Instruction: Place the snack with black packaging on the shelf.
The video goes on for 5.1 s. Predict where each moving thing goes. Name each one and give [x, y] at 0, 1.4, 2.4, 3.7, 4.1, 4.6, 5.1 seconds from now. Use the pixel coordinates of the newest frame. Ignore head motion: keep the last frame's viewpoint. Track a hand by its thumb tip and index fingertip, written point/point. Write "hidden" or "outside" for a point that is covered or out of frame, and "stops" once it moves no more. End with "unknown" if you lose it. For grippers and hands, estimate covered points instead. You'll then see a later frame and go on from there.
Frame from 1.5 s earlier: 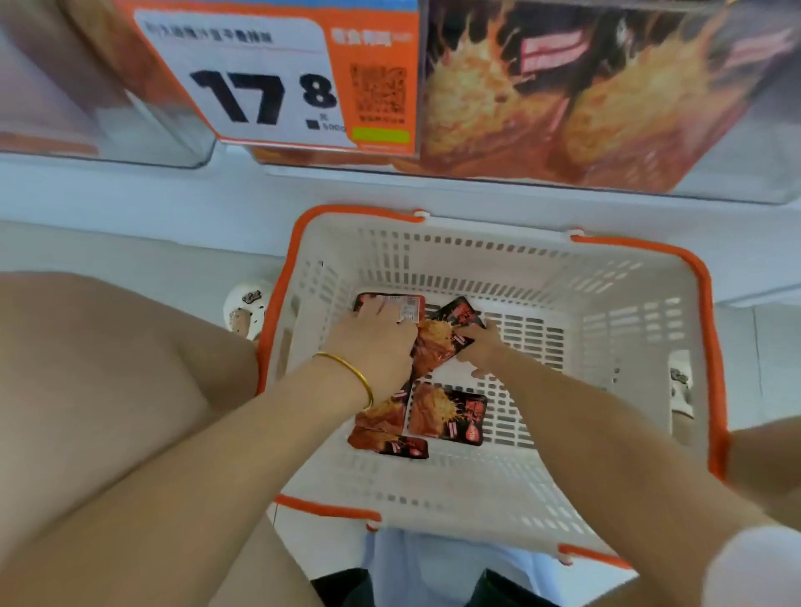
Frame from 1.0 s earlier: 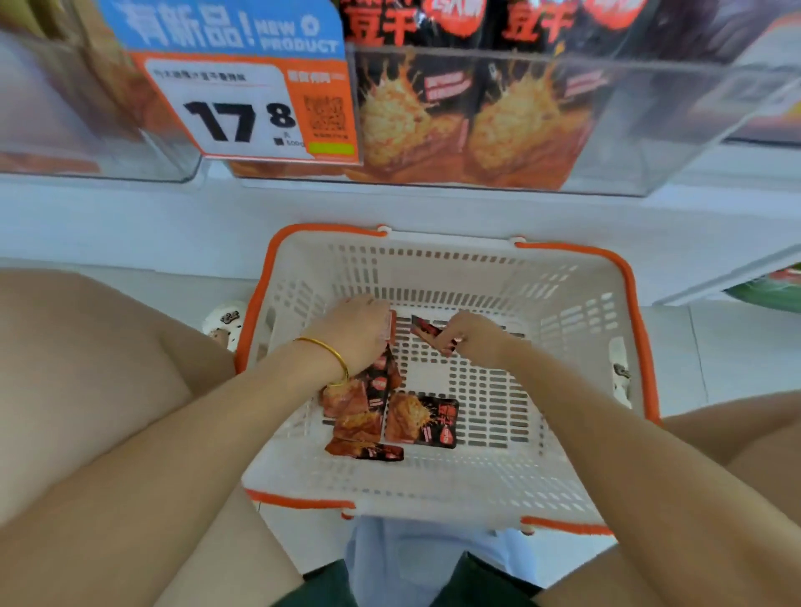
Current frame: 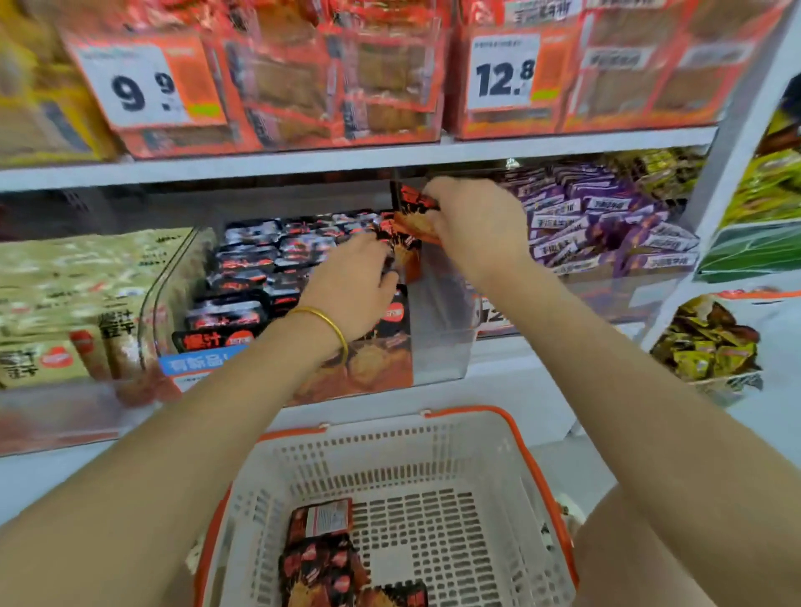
black snack packet: [416, 215] [403, 246] [396, 238] [396, 238] [396, 238] hidden hidden
black snack packet: [320, 519] [320, 519] hidden [363, 472] [426, 321] [404, 244] [389, 236]
left hand: [391, 269]/[381, 256] [398, 268]/[386, 246] [329, 487]/[339, 467] [349, 465]/[345, 460] [410, 303]/[402, 288] [394, 273]/[380, 251] [392, 273]/[382, 251]
right hand: [436, 205]/[430, 194] [401, 252]/[395, 257] [395, 461]/[382, 465] [410, 478]/[402, 479] [428, 307]/[436, 290] [438, 231]/[424, 231] [413, 242]/[407, 216]

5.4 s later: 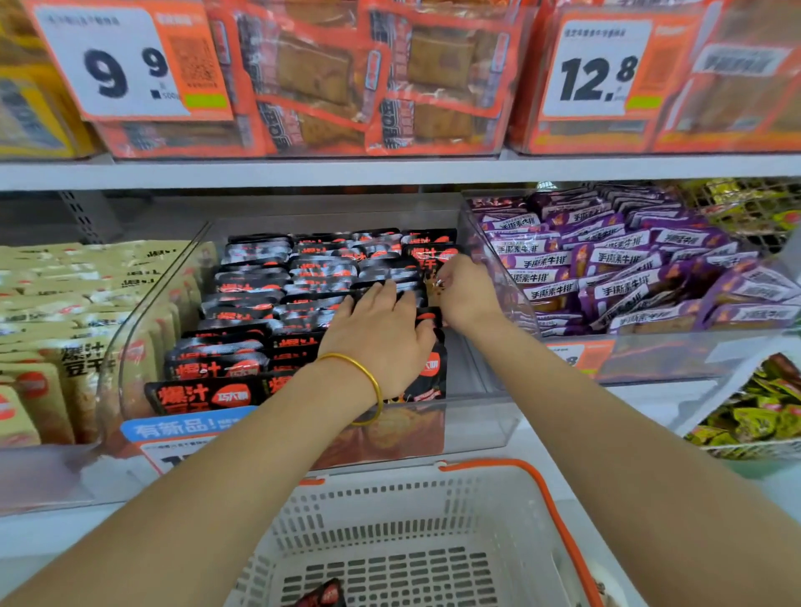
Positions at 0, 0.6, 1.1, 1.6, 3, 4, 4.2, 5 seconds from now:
black snack packet: [433, 269] [445, 291] [445, 291] [445, 291] [445, 291] hidden hidden hidden
black snack packet: outside outside outside outside [498, 493] [439, 286] [440, 298] [443, 280]
left hand: [427, 314]/[410, 283] [445, 390]/[438, 341] outside/[319, 593] outside/[329, 605] [443, 439]/[427, 432] [415, 313]/[404, 285] [415, 314]/[404, 284] [425, 321]/[418, 302]
right hand: [446, 283]/[443, 281] [511, 333]/[491, 311] outside outside [515, 431]/[548, 426] [452, 263]/[435, 238] [447, 253]/[427, 226] [473, 323]/[444, 299]

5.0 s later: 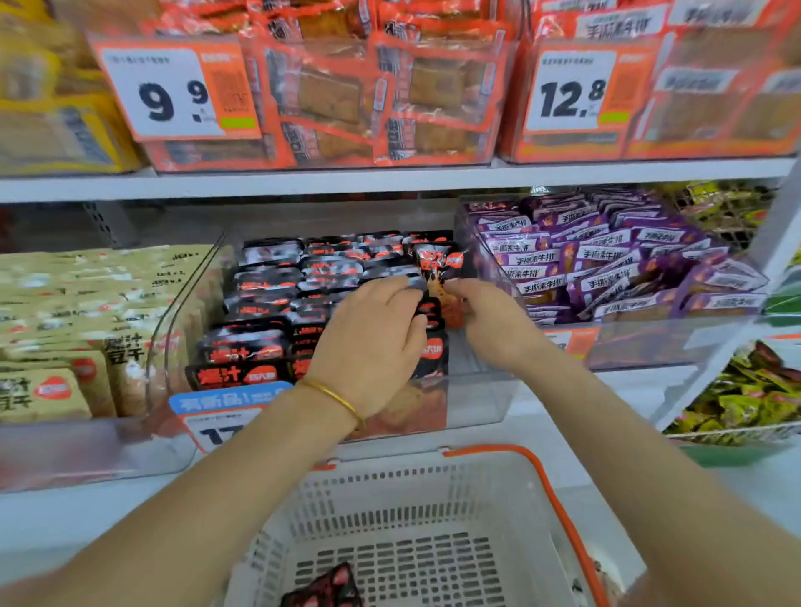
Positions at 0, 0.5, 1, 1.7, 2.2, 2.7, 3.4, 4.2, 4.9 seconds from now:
black snack packet: outside outside outside [385, 606] [505, 262] [441, 283] [434, 271] [440, 273] [450, 298]
left hand: [429, 311]/[421, 297] [308, 587]/[305, 567] [280, 590]/[269, 596] [367, 559]/[355, 560] [411, 311]/[410, 292] [422, 312]/[405, 291] [421, 313]/[405, 293] [418, 305]/[407, 295] [294, 563]/[300, 553]
right hand: [471, 316]/[444, 296] [374, 567]/[365, 562] outside [417, 553]/[403, 532] [515, 238]/[520, 209] [461, 267]/[449, 254] [465, 300]/[451, 289] [451, 302]/[438, 292] [381, 546]/[362, 537]

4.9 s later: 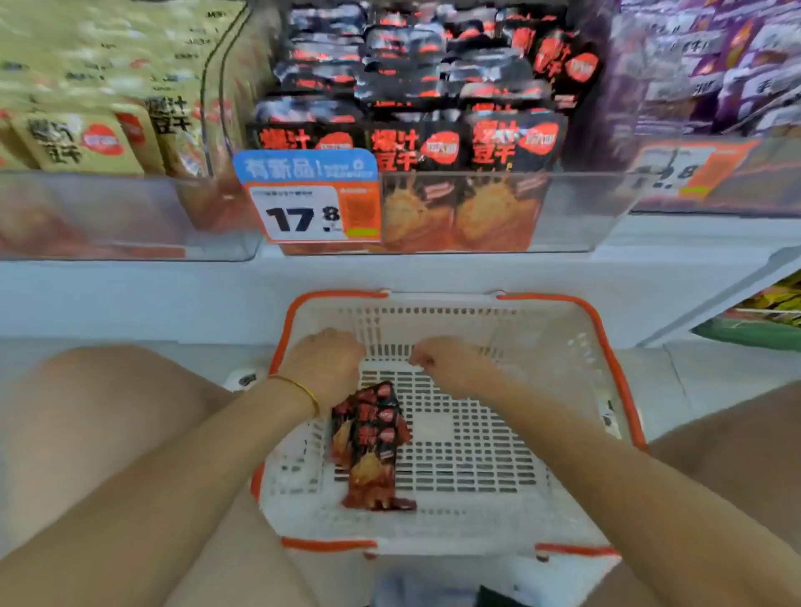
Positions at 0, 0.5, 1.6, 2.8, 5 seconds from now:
black snack packet: [380, 503] [361, 503] [532, 317] [548, 73] hidden
left hand: [353, 361]/[356, 357] [359, 376]/[349, 384] [518, 320]/[531, 282] [555, 99]/[530, 77] [345, 392]/[344, 385]
right hand: [430, 361]/[411, 354] [362, 518]/[364, 506] [551, 298]/[535, 261] [576, 41]/[547, 27] [389, 458]/[377, 445]

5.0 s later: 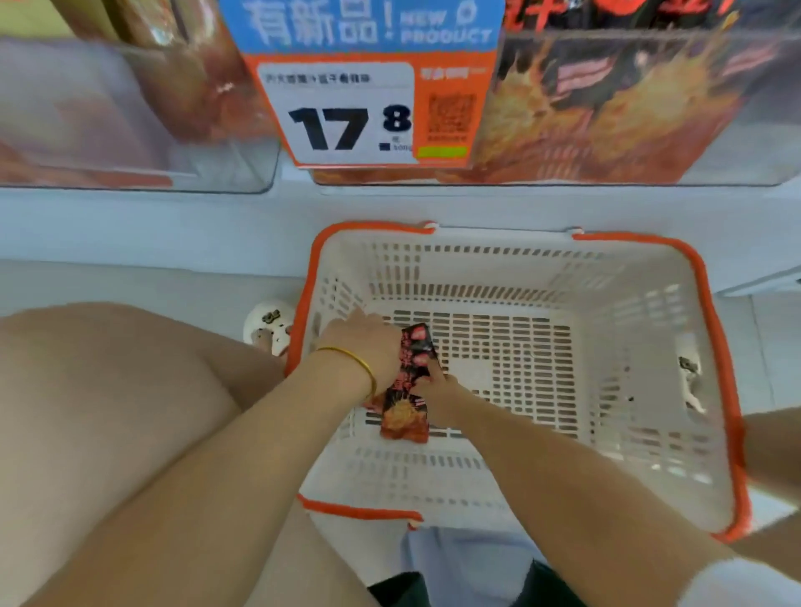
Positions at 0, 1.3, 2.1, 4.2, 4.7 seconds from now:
black snack packet: [407, 407] hidden outside hidden outside
black snack packet: [418, 357] [418, 357] [418, 357] [408, 359] [623, 324]
left hand: [387, 346]/[384, 334] outside outside [387, 351]/[384, 338] [648, 294]/[621, 298]

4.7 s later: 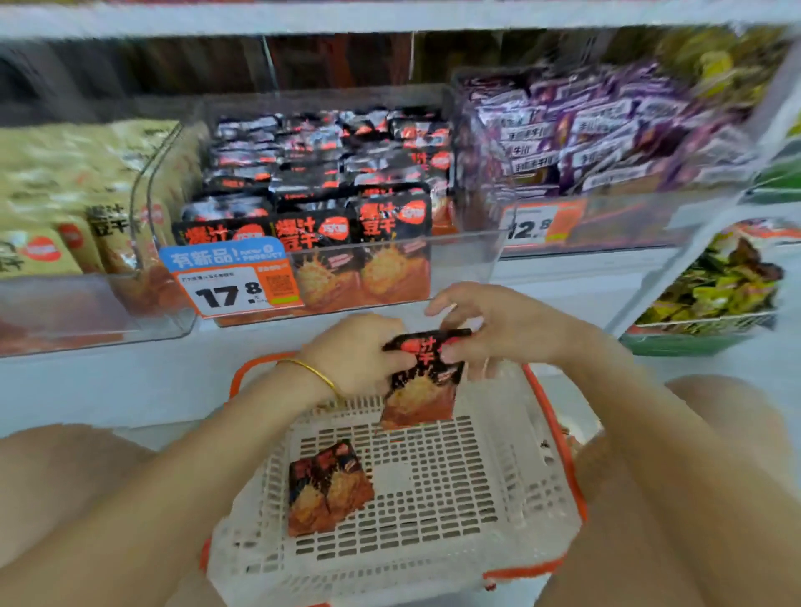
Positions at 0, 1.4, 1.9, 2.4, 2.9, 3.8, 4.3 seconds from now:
black snack packet: [422, 378] [436, 159] hidden hidden hidden hidden hidden
black snack packet: [347, 478] [347, 478] [347, 478] [352, 470] [386, 447] [460, 154] [443, 175]
left hand: [415, 354]/[401, 359] [371, 288]/[391, 276] [318, 440]/[326, 429] [334, 461]/[332, 427] [381, 434]/[379, 421] [421, 230]/[404, 190] [418, 232]/[401, 202]
right hand: [444, 356]/[435, 328] [478, 225]/[459, 202] [387, 419]/[372, 412] [411, 421]/[399, 414] [410, 418]/[407, 389] [477, 117]/[470, 104] [460, 145]/[441, 122]

